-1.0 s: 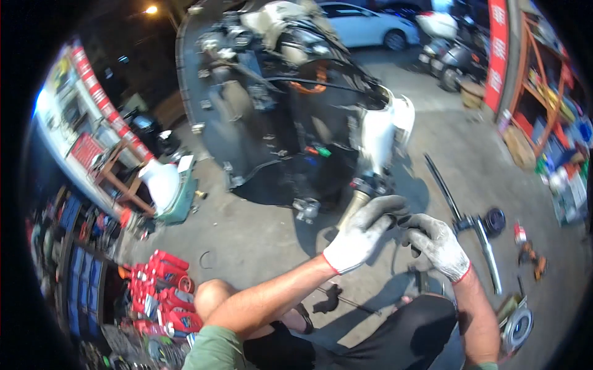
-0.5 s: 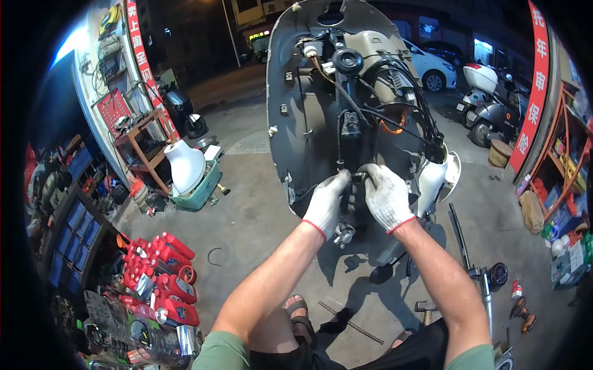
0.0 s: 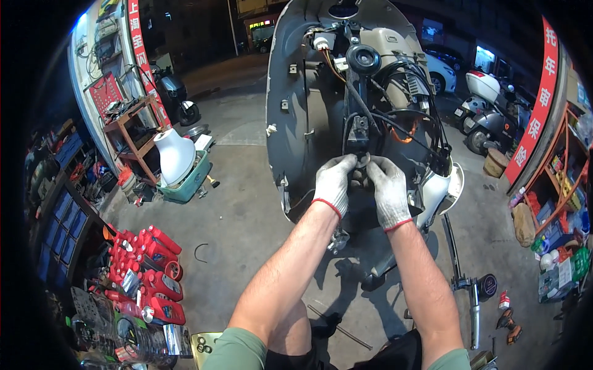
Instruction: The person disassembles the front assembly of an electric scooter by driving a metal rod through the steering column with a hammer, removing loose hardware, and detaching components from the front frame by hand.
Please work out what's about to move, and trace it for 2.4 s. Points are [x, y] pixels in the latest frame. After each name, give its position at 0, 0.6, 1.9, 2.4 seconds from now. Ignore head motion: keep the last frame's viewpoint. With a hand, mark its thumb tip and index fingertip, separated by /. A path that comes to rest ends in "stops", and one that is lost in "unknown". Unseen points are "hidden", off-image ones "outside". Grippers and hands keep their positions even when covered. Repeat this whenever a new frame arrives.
small dark metal bearing ring: [361, 162] [354, 154] [342, 154] [347, 154]
left hand: [351, 156]/[354, 156] [340, 148]/[349, 148] [328, 147]/[335, 148] [333, 149]/[341, 150]
right hand: [370, 162]/[365, 158] [363, 148]/[359, 151] [354, 161]/[353, 146] [356, 160]/[353, 148]

